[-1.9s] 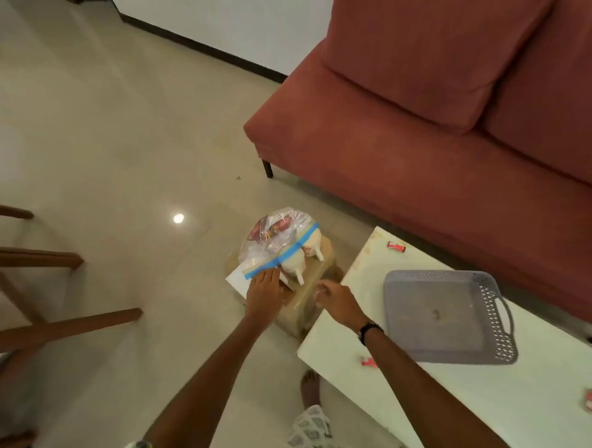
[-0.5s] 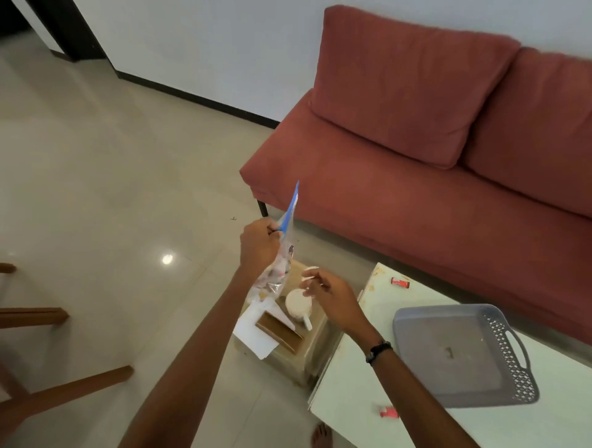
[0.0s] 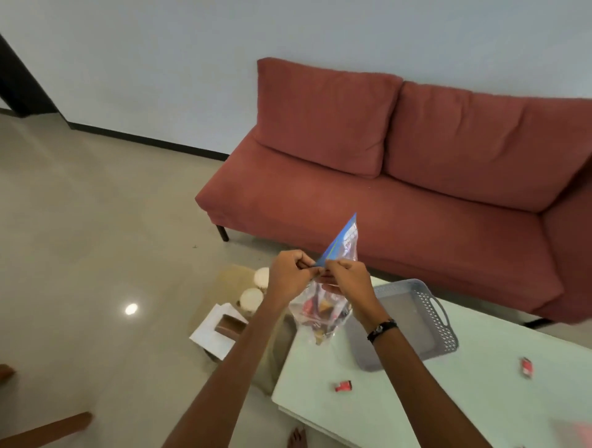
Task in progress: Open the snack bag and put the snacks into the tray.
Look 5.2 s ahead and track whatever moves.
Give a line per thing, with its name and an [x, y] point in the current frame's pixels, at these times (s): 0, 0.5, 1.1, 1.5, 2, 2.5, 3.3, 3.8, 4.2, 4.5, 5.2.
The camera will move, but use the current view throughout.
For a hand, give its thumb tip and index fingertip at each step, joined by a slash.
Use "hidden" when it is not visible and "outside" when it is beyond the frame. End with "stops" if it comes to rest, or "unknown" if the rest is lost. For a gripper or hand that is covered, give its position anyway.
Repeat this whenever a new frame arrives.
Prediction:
clear zip bag with blue seal: [328, 291] [460, 402] outside [538, 440] outside outside [569, 442] outside [559, 446] outside outside
left hand: [324, 270]/[315, 269] [466, 350]/[473, 367] [552, 426]/[554, 440] [533, 398]/[557, 425] [524, 414]/outside [540, 407]/[564, 438] [541, 388]/[566, 418] [535, 400]/[551, 427] [544, 418]/[532, 431] [545, 432]/outside [523, 427]/[518, 434]
right hand: [325, 263]/[320, 272] [476, 362]/[467, 368] [547, 420]/[557, 427] [540, 415]/[541, 437] [540, 429]/outside [553, 415]/outside [566, 398]/outside [556, 428]/outside [587, 431]/outside [553, 418]/[555, 411] [561, 441]/[559, 435]

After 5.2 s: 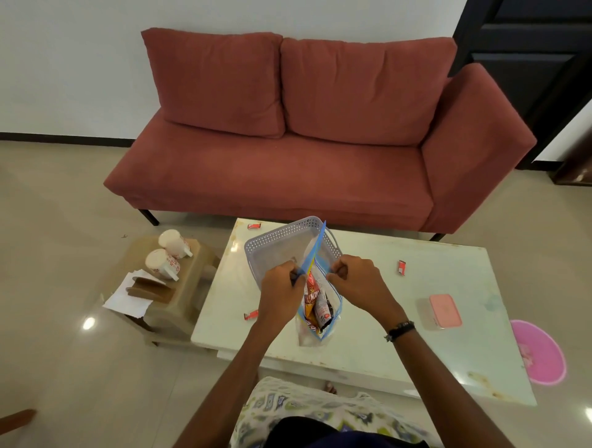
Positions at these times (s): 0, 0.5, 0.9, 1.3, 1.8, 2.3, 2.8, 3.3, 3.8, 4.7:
clear zip bag with blue seal: [317, 292] [318, 316] [324, 293] [321, 304] [317, 305] [309, 274] [289, 221] [283, 225] [288, 231] [285, 238]
red and yellow snack packet: [311, 292] [315, 307] [316, 290] [305, 293] [307, 298] [310, 248] [320, 150] [317, 218] [313, 225] [314, 228]
salted peanuts packet: [323, 309] [326, 322] [329, 309] [315, 316] [321, 313] [301, 262] [288, 227] [276, 228] [286, 233] [288, 250]
red and yellow snack packet: [311, 318] [316, 344] [312, 316] hidden hidden hidden [286, 252] [282, 244] [279, 238] [276, 243]
left hand: [304, 272]/[300, 278] [306, 260]/[305, 264] [278, 253]/[282, 263] [288, 252]/[291, 262] [285, 252]/[288, 261] [270, 231]/[277, 237] [251, 203]/[256, 207] [256, 208]/[260, 212] [263, 220]/[266, 223] [265, 227]/[268, 229]
right hand: [329, 275]/[332, 273] [316, 274]/[318, 276] [370, 261]/[370, 264] [324, 283]/[311, 287] [332, 293]/[320, 297] [316, 231]/[315, 231] [338, 138]/[340, 142] [328, 214]/[326, 216] [324, 222]/[319, 223] [293, 251]/[293, 253]

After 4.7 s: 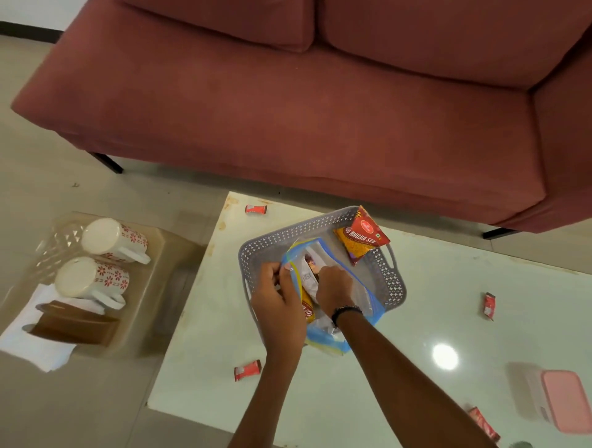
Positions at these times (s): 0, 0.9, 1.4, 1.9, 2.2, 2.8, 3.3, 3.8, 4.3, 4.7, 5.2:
clear zip bag with blue seal: [326, 296] [308, 292] [335, 296] [332, 303] [334, 311] [316, 323] [281, 310] [292, 314] [300, 313] [298, 311] [343, 295]
salted peanuts packet: [314, 272] [349, 267] [407, 245] [377, 271] [379, 274] [384, 272] stops
red and yellow snack packet: [306, 305] [298, 296] [307, 306] [307, 309] [308, 308] [297, 324] [289, 301] [352, 277] [369, 254] [356, 265] [353, 263]
left hand: [283, 264]/[289, 268] [269, 254]/[276, 264] [289, 255]/[290, 263] [297, 278]/[286, 269] [294, 292]/[288, 277] [284, 311]/[275, 295] [265, 301]/[254, 287] [273, 286]/[263, 277] [266, 290]/[256, 279] [264, 289]/[256, 278] [297, 260]/[281, 248]
right hand: [323, 279]/[322, 280] [390, 281]/[383, 272] [445, 259]/[427, 248] [396, 285]/[395, 271] [400, 285]/[398, 273] [290, 302]/[291, 303] [306, 293]/[299, 292] [362, 280]/[368, 269] [382, 250]/[373, 239] [363, 266]/[362, 250] [345, 319]/[360, 278]

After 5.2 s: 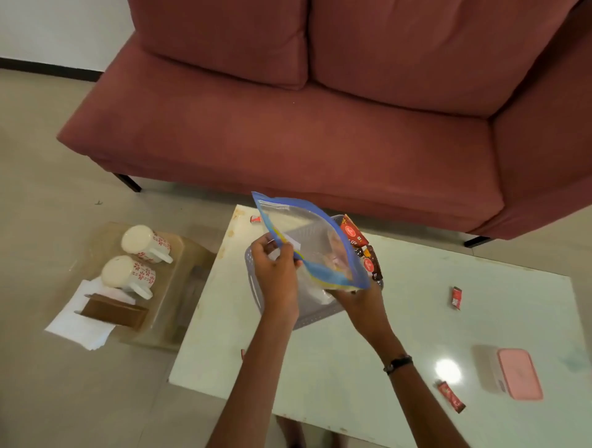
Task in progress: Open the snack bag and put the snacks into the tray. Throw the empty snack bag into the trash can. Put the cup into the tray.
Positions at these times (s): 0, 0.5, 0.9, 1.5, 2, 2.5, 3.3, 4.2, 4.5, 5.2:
clear zip bag with blue seal: [312, 251] [500, 288] outside outside outside outside outside hidden hidden hidden
white mug with red flowers: [128, 275] [128, 275] [128, 275] [128, 275] [128, 275] [128, 275] [128, 275] [128, 275] [128, 275] [157, 271]
white mug with red flowers: [145, 243] [145, 243] [145, 243] [145, 243] [145, 243] [145, 243] [145, 243] [145, 243] [145, 243] [194, 247]
left hand: [288, 243]/[278, 235] [389, 282]/[353, 243] [561, 331]/[566, 331] outside outside outside [484, 353]/[489, 340] [161, 318]/[149, 313] [154, 296]/[143, 291] [171, 292]/[175, 293]
right hand: [324, 288]/[335, 259] [505, 275]/[493, 266] outside outside outside/[579, 400] [581, 420]/[571, 393] [508, 347]/[498, 343] [190, 279]/[185, 280] [169, 260]/[168, 251] [199, 273]/[197, 277]

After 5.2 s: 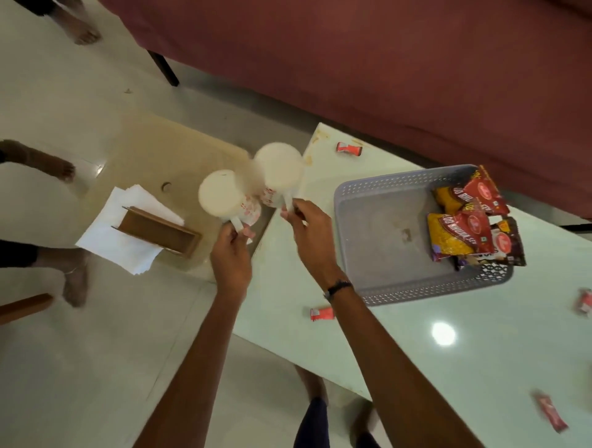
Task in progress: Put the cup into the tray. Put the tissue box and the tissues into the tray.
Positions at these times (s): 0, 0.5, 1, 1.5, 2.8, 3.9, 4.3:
white mug with red flowers: [228, 197] [409, 212] [413, 219] stops
white mug with red flowers: [278, 172] [442, 250] [434, 257] [423, 257] [429, 260] stops
brown wooden tissue holder: [157, 231] [157, 231] [157, 231] [157, 231] [157, 231] [150, 222] [248, 195]
left hand: [246, 229]/[249, 231] [383, 235]/[385, 241] [387, 235]/[388, 240] [383, 237]/[394, 233] [356, 248]/[359, 231] [151, 228]/[111, 216] [250, 208]/[215, 182]
right hand: [286, 212]/[284, 217] [425, 282]/[424, 294] [414, 277]/[410, 279] [404, 267]/[398, 265] [383, 253]/[386, 247] [168, 220]/[159, 211] [267, 207]/[263, 190]

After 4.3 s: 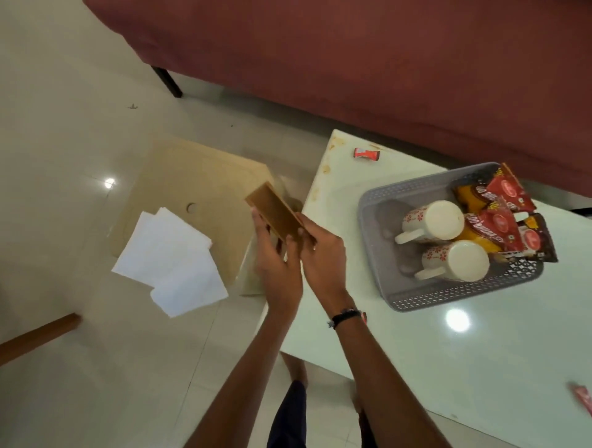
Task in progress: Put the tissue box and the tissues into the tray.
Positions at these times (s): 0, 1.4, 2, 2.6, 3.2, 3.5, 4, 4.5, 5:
brown wooden tissue holder: [278, 214] [389, 247] stops
white paper tissues: [171, 260] [171, 260] [182, 261] [166, 254] [167, 250] [169, 248] [174, 246] stops
left hand: [286, 231]/[251, 207] [293, 264]/[285, 249] [195, 293]/[193, 271] [143, 292]/[144, 274] [162, 279]/[153, 252] [151, 278]/[154, 251] [134, 246]/[129, 242] [119, 260]/[114, 281] [159, 257]/[151, 251]
right hand: [302, 227]/[296, 210] [331, 252]/[331, 230] [222, 276]/[232, 268] [189, 246]/[195, 241] [190, 241]/[183, 240] [179, 260]/[186, 256] [173, 254]/[187, 257] [158, 234]/[167, 196] [166, 245]/[189, 218]

